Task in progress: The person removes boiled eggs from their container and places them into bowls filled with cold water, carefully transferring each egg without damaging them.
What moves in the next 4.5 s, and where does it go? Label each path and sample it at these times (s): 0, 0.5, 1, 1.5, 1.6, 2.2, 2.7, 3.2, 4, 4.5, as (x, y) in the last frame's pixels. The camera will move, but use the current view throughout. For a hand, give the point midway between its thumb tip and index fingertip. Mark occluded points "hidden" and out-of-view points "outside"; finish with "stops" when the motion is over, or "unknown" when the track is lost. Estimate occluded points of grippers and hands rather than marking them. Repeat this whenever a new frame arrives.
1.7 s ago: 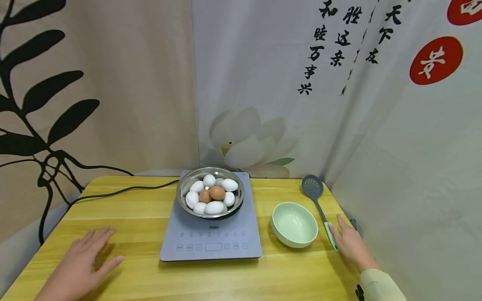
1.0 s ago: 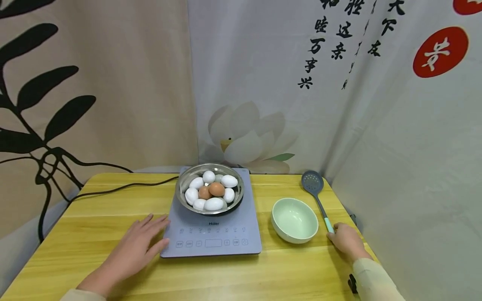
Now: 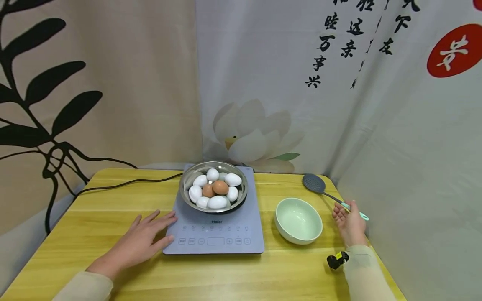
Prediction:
slotted spoon with mint handle: (332, 197) (320, 177) (264, 175) (252, 185) (252, 185) (255, 186) (263, 184) (259, 180) (261, 181) (281, 177)
brown egg: (221, 187) (221, 187) (221, 187) (221, 187) (221, 187) (221, 187) (219, 190) (218, 190) (220, 186) (237, 175)
right hand: (344, 200) (335, 179) (275, 183) (261, 195) (261, 195) (265, 192) (277, 180) (273, 180) (278, 174) (301, 172)

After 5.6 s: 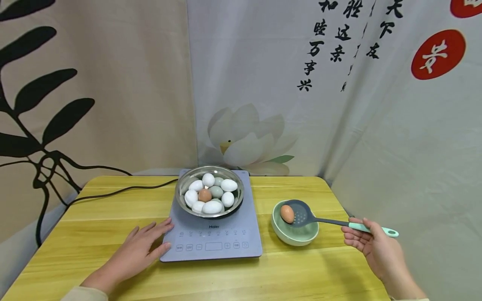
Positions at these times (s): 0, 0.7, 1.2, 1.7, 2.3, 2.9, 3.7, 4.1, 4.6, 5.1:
slotted spoon with mint handle: (335, 222) (327, 223) (322, 224) (320, 223) (318, 222) (317, 222) (311, 204) (258, 188) (251, 192) (251, 190)
brown egg: (287, 214) (286, 218) (282, 226) (286, 222) stops
right hand: (350, 216) (336, 219) (331, 223) (327, 227) (324, 232) (321, 236) (325, 217) (274, 198) (265, 198) (265, 185)

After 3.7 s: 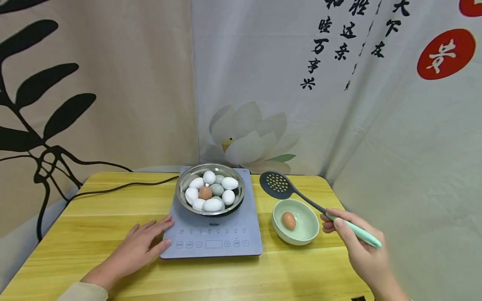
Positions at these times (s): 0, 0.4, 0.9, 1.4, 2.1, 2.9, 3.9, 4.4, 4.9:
slotted spoon with mint handle: (313, 204) (259, 187) (252, 191) (252, 189) (261, 183) (356, 216) (333, 228) (316, 235) (309, 239)
white egg: (213, 205) (213, 205) (213, 205) (211, 205) (216, 185) (304, 205) (284, 223) (284, 229) (285, 228)
right hand: (326, 218) (275, 198) (266, 197) (267, 184) (281, 174) (374, 212) (345, 225) (322, 240) (309, 256)

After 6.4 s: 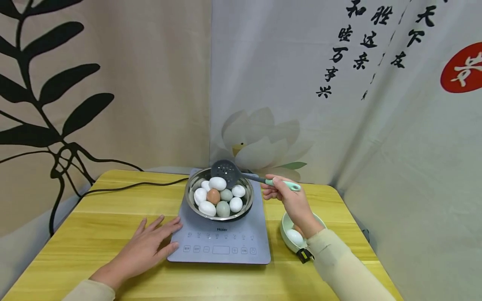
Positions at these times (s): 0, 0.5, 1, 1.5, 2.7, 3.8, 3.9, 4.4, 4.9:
slotted spoon with mint handle: (254, 178) (258, 176) (257, 180) (309, 190) (352, 233) (246, 206) (240, 207) (224, 216) (216, 216)
white egg: (218, 183) (218, 183) (218, 182) (264, 184) (310, 221) (313, 237) stops
right hand: (264, 178) (269, 174) (272, 173) (331, 188) (362, 234) (257, 219) (245, 223) (223, 233) (207, 232)

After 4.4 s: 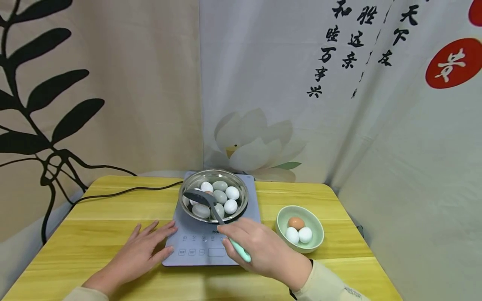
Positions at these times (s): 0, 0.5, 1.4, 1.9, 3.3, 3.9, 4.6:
slotted spoon with mint handle: (218, 217) (210, 218) (216, 210) (241, 204) (332, 231) (319, 236) (317, 220)
white egg: (201, 211) (201, 211) (197, 207) (199, 204) (290, 222) (287, 230) (287, 230)
right hand: (217, 234) (200, 234) (216, 220) (258, 199) (344, 229) (322, 246) (318, 236)

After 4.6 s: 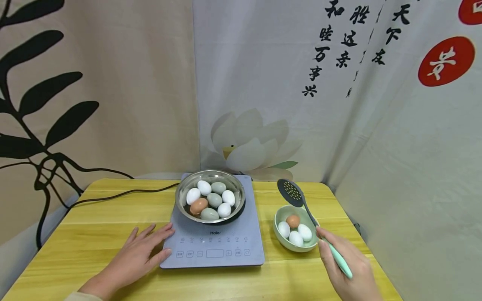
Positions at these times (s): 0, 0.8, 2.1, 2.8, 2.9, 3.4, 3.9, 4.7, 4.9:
slotted spoon with mint handle: (312, 219) (235, 219) (236, 207) (249, 197) (257, 195) (325, 208) (336, 224) (331, 223) (332, 220)
grey-green egg: (209, 214) (209, 214) (200, 212) (206, 202) (214, 196) (277, 199) (292, 215) (285, 217) (285, 217)
right hand: (313, 235) (244, 237) (249, 209) (270, 193) (279, 191) (343, 207) (351, 223) (341, 227) (344, 226)

